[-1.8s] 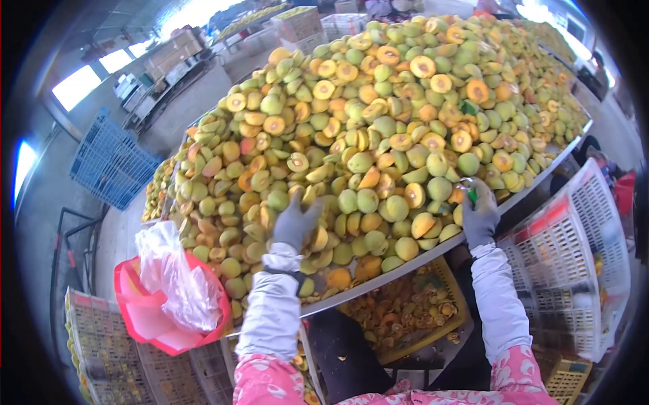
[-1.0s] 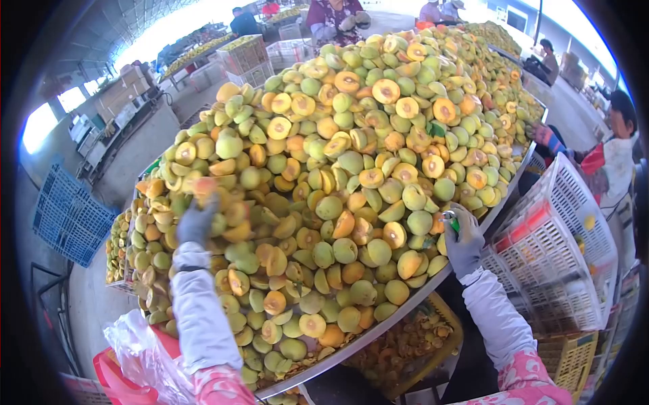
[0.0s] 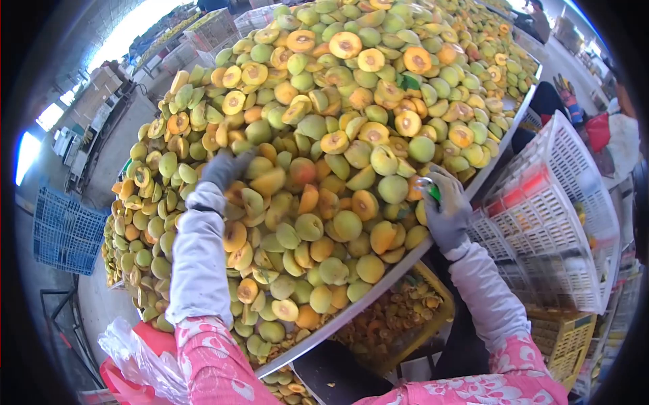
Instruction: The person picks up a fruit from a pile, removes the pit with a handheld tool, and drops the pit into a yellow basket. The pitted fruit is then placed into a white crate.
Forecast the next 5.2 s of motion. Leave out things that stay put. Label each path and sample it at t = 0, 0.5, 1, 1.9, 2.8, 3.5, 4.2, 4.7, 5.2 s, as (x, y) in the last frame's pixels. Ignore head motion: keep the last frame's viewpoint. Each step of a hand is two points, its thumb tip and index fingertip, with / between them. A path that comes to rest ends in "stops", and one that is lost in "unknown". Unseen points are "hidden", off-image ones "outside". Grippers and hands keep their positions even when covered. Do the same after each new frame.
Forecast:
green-handled pitting tool: (430, 189) (428, 188) (495, 262) (432, 386) outside outside outside outside (407, 370)
orange-yellow peach half: hidden hidden (388, 138) (420, 376) outside (440, 396) (434, 390) (412, 373) (384, 388)
left hand: (247, 151)/(229, 149) (300, 205)/(284, 212) (411, 153)/(379, 144) (407, 379)/(420, 361) outside (437, 394)/(445, 387) (421, 389)/(443, 381) (390, 374)/(424, 360) (372, 391)/(379, 373)
right hand: (428, 189)/(433, 175) (427, 194)/(437, 181) (487, 261)/(496, 249) (430, 397)/(423, 391) outside outside outside outside (405, 381)/(410, 365)

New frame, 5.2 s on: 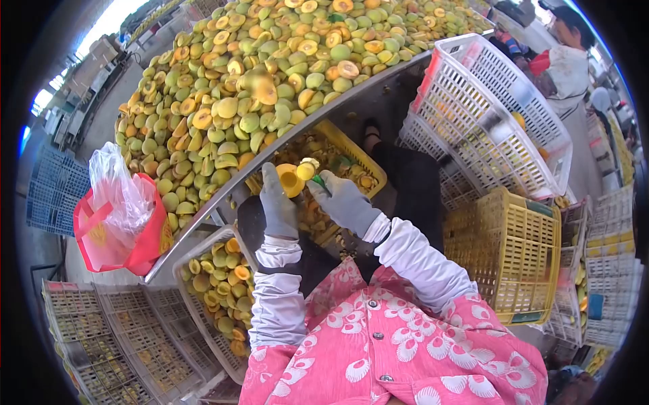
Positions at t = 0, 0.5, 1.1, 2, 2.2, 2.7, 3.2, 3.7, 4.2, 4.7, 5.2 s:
green-handled pitting tool: (315, 178) (308, 179) (331, 191) (294, 183) (293, 190) (298, 196) (309, 207) (322, 204) (318, 204) (302, 183) (317, 182)
orange-yellow peach half: (289, 180) (281, 197) hidden hidden hidden hidden hidden hidden hidden hidden hidden
yellow-green peach half: hidden hidden hidden (282, 171) (279, 178) (287, 183) (302, 187) (315, 191) (301, 182) (288, 184) hidden
peach pit: hidden hidden hidden hidden hidden hidden hidden hidden (307, 189) (296, 172) (310, 172)
left hand: (274, 167)/(286, 167) (269, 186)/(277, 188) (223, 165)/(220, 155) (258, 163)/(280, 152) (251, 171)/(283, 156) (257, 163)/(297, 160) (282, 159)/(309, 171) (315, 156)/(335, 189) (280, 166)/(315, 171) (267, 170)/(280, 173) (216, 195)/(207, 178)
right hand: (312, 184)/(321, 181) (310, 189)/(319, 185) (324, 194)/(336, 194) (290, 193)/(293, 194) (289, 197)/(293, 199) (293, 204)/(293, 203) (299, 210)/(290, 225) (327, 197)/(331, 233) (321, 193)/(327, 219) (300, 194)/(310, 189) (313, 189)/(320, 191)

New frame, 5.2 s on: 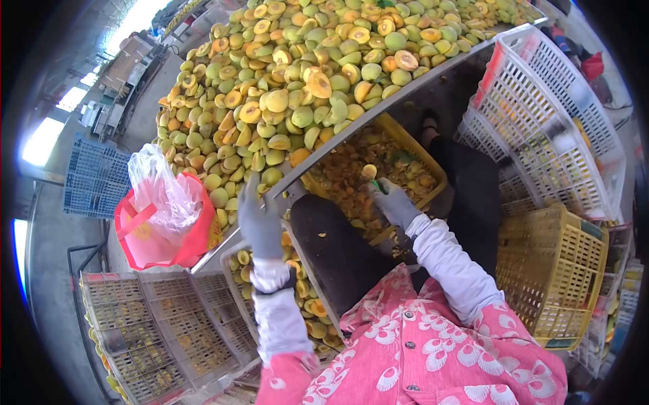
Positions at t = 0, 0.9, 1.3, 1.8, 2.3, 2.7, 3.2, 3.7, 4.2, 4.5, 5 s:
green-handled pitting tool: (376, 182) (369, 203) (373, 217) (367, 219) (381, 223) (374, 215) (371, 192) (365, 209) (384, 193) (401, 202) (378, 206)
yellow-green peach half: hidden (354, 193) (367, 206) (367, 205) (378, 206) (362, 194) (347, 201) (342, 203) (247, 254) hidden hidden
peach pit: hidden (359, 195) (369, 209) (367, 207) (366, 205) (365, 203) (367, 179) hidden hidden hidden hidden
left hand: (268, 197)/(258, 180) (334, 179)/(357, 171) (341, 187)/(365, 181) (355, 185)/(374, 191) (369, 184)/(386, 193) (340, 178)/(373, 175) (330, 190)/(347, 187) (335, 198)/(328, 189) (250, 243)/(246, 240) (264, 144)/(249, 139) (261, 143)/(256, 147)
right hand: (372, 191)/(379, 191) (364, 210)/(370, 211) (367, 225)/(368, 224) (366, 223)/(368, 256) (380, 225)/(381, 259) (378, 207)/(379, 246) (364, 198)/(361, 206) (362, 222)/(368, 215) (379, 193)/(386, 194) (390, 202)/(395, 205) (371, 207)/(374, 211)

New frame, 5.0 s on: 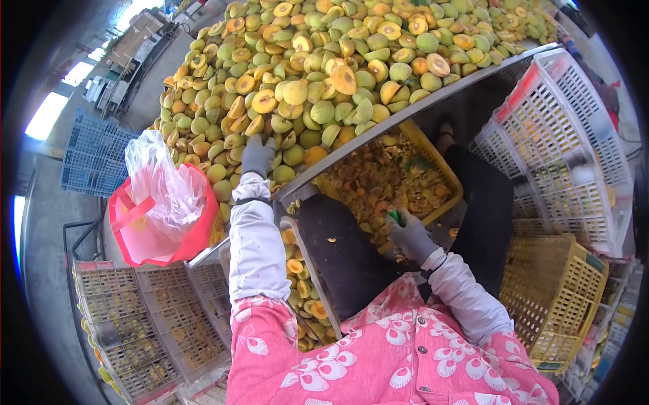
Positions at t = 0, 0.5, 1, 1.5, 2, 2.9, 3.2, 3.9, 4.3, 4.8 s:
green-handled pitting tool: (394, 216) (381, 206) (407, 212) (406, 245) (409, 248) (400, 212) (422, 208) (423, 215) (406, 239) (403, 250)
orange peach half: hidden (326, 173) (383, 231) (395, 229) (412, 237) hidden hidden hidden hidden hidden
small orange-yellow peach half: hidden (304, 143) (304, 143) (304, 143) (304, 143) (304, 143) (328, 160) (398, 214) (389, 220) (395, 231)
left hand: (273, 135)/(267, 138) (318, 170)/(315, 160) (378, 212)/(388, 198) (375, 208)/(406, 204) (394, 210)/(425, 216) (296, 169)/(283, 159) (315, 145)/(305, 137) (401, 204)/(412, 192) (365, 210)/(412, 202) (380, 208)/(422, 216)
right hand: (387, 217)/(389, 220) (378, 215)/(383, 207) (390, 221)/(395, 217) (403, 255)/(403, 242) (403, 256)/(402, 255) (401, 214)/(397, 237) (423, 203)/(413, 223) (414, 214)/(406, 232) (401, 248)/(407, 243) (399, 257)/(400, 257)

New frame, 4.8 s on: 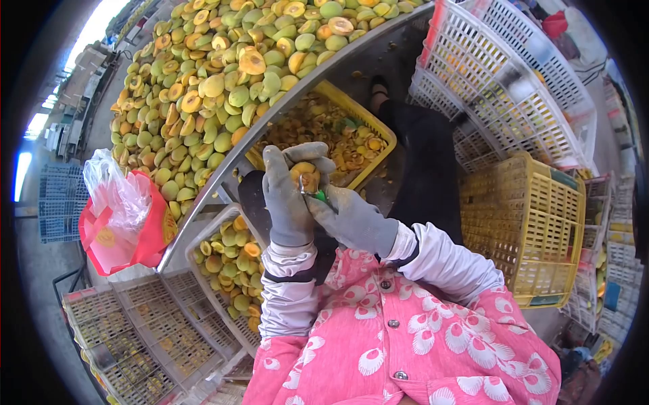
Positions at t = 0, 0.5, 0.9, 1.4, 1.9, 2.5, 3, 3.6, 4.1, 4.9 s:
green-handled pitting tool: (313, 192) (323, 192) (327, 185) (344, 142) (358, 150) (291, 165) (297, 174) (301, 184) (319, 181) (317, 157)
small orange-yellow peach half: (304, 177) (313, 176) (322, 173) (238, 172) hidden hidden hidden hidden hidden hidden
yellow peach half: (213, 85) (213, 85) (213, 85) (213, 85) (212, 85) (274, 144) (279, 164) (300, 170) (321, 165) (303, 163)
left hand: (265, 149)/(317, 151) (291, 146)/(332, 158) (301, 142)/(337, 157) (232, 182)/(233, 180) (209, 101)/(212, 107) (261, 141)/(273, 129) (245, 165)/(278, 137) (289, 144)/(308, 152) (314, 144)/(325, 160) (281, 149)/(295, 152)
right hand: (308, 198)/(316, 201) (317, 193)/(328, 228) (326, 184)/(340, 214) (332, 144)/(336, 161) (344, 150)/(349, 155) (284, 172)/(290, 169) (291, 182)/(293, 174) (296, 185)/(304, 222) (316, 179)/(324, 213) (320, 170)/(327, 159)

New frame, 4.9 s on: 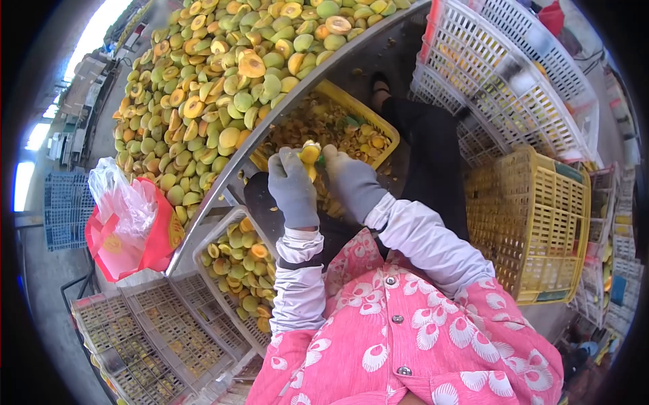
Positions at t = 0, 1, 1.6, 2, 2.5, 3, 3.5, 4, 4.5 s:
green-handled pitting tool: (319, 158) hidden (307, 171) (313, 180) (319, 177) (315, 167) (313, 159) (326, 140) (337, 141)
orange peach half with pit: (230, 138) (223, 137) (290, 162) (299, 163) (318, 163) (301, 148) (297, 146) (290, 148) (264, 192)
peach pit: hidden (223, 137) (294, 163) (301, 168) (304, 160) (306, 152) (301, 150) (335, 121) hidden
left hand: (283, 152)/(297, 154) (208, 135)/(223, 128) (257, 152)/(288, 141) (267, 152)/(299, 144) (298, 144)/(323, 148) (276, 141)/(307, 136) (269, 138)/(301, 127) (270, 135)/(295, 133) (259, 191)/(252, 182)
right hand: (323, 171)/(330, 159) (353, 183)/(357, 174) (301, 179)/(309, 179) (304, 186)/(308, 201) (321, 174)/(333, 209) (324, 152)/(325, 185) (305, 158)/(312, 176) (315, 142)/(320, 164) (332, 154)/(340, 151)

